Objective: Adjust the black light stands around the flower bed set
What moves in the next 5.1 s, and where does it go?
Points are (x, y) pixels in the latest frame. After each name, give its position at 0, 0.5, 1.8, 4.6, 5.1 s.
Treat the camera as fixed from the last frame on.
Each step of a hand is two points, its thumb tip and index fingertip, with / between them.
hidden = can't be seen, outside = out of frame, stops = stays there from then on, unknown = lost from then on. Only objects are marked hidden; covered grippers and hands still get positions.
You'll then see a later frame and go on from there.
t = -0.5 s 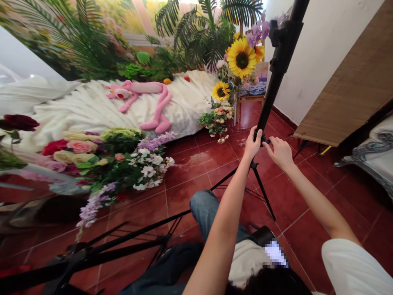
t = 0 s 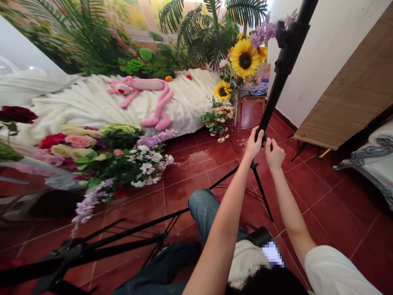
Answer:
black light stand with flat-fronted lamp: (265, 120) (265, 119) (144, 275) stops
left hand: (263, 130)/(262, 127) (262, 131)/(261, 127) (107, 226)/(113, 221) outside outside

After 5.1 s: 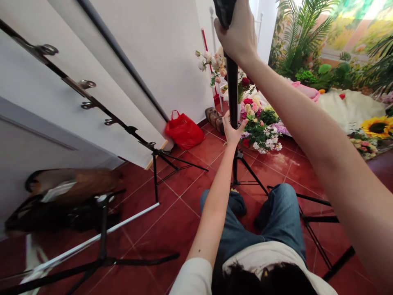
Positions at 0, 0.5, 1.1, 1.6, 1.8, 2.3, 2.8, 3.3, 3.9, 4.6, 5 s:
left hand: (243, 118)/(232, 111) (244, 123)/(238, 119) (243, 123)/(235, 119) (242, 120)/(236, 121) (241, 119)/(235, 121) stops
right hand: (221, 26)/outside (222, 80)/(235, 50) (221, 104)/(229, 93) (243, 130)/(242, 114) (245, 121)/(242, 122) (242, 119)/(238, 123) (239, 120)/(244, 128) (241, 121)/(238, 124) (242, 118)/(230, 124) (240, 117)/(237, 121) (249, 126)/(245, 128)

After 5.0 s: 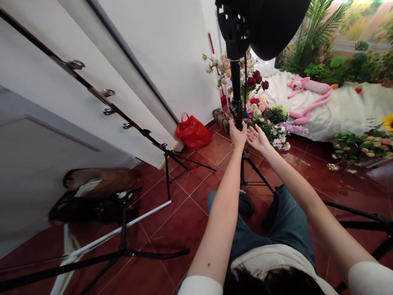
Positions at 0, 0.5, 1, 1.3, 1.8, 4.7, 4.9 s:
black light stand with flat-fronted lamp: (381, 225) (381, 225) (381, 225) (381, 225) outside outside outside
black light stand with round reflector lamp: (238, 111) (236, 111) (295, 162) stops
left hand: (243, 122)/(238, 121) (241, 122)/(237, 120) (317, 153)/(312, 148) outside outside outside unknown
right hand: (254, 125)/(251, 127) (344, 180)/(344, 181) outside outside outside outside outside

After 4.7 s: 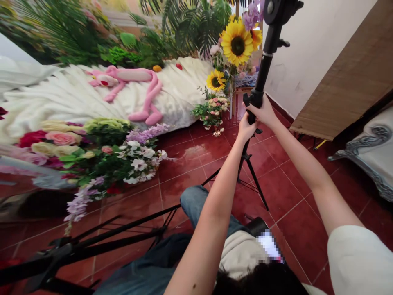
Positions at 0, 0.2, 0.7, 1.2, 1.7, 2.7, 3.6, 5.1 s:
black light stand with flat-fronted lamp: (253, 111) (252, 110) (251, 111) (251, 111) (252, 111) (185, 212) stops
right hand: (243, 104)/(247, 96) (249, 128)/(256, 108) (254, 133)/(260, 137) (260, 122)/(259, 140) (258, 130)/(264, 135) (240, 140)/(233, 146) outside unknown

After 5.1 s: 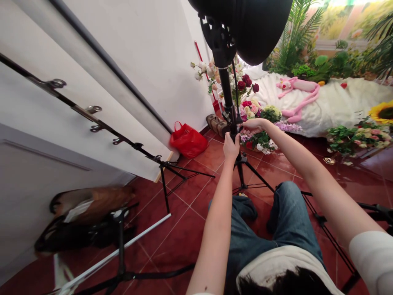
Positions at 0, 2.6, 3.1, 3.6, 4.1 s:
left hand: (238, 134)/(234, 135) (237, 127)/(233, 127) stops

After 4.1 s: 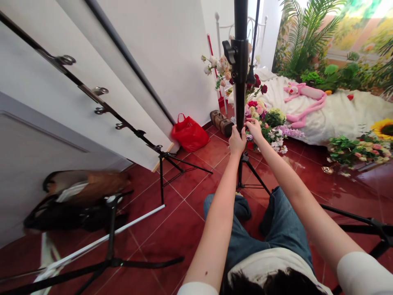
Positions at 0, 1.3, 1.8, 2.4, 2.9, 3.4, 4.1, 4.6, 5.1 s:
black light stand with flat-fronted lamp: (381, 229) (381, 229) (381, 229) (381, 229) outside outside outside outside outside
black light stand with round reflector lamp: (240, 115) (243, 114) (245, 116) (370, 185) stops
left hand: (244, 128)/(241, 127) (243, 128)/(239, 128) (239, 129)/(233, 127) (323, 161)/(323, 155) outside outside outside outside outside
right hand: (245, 124)/(247, 121) (280, 183)/(282, 187) outside/(389, 241) outside outside outside outside outside outside

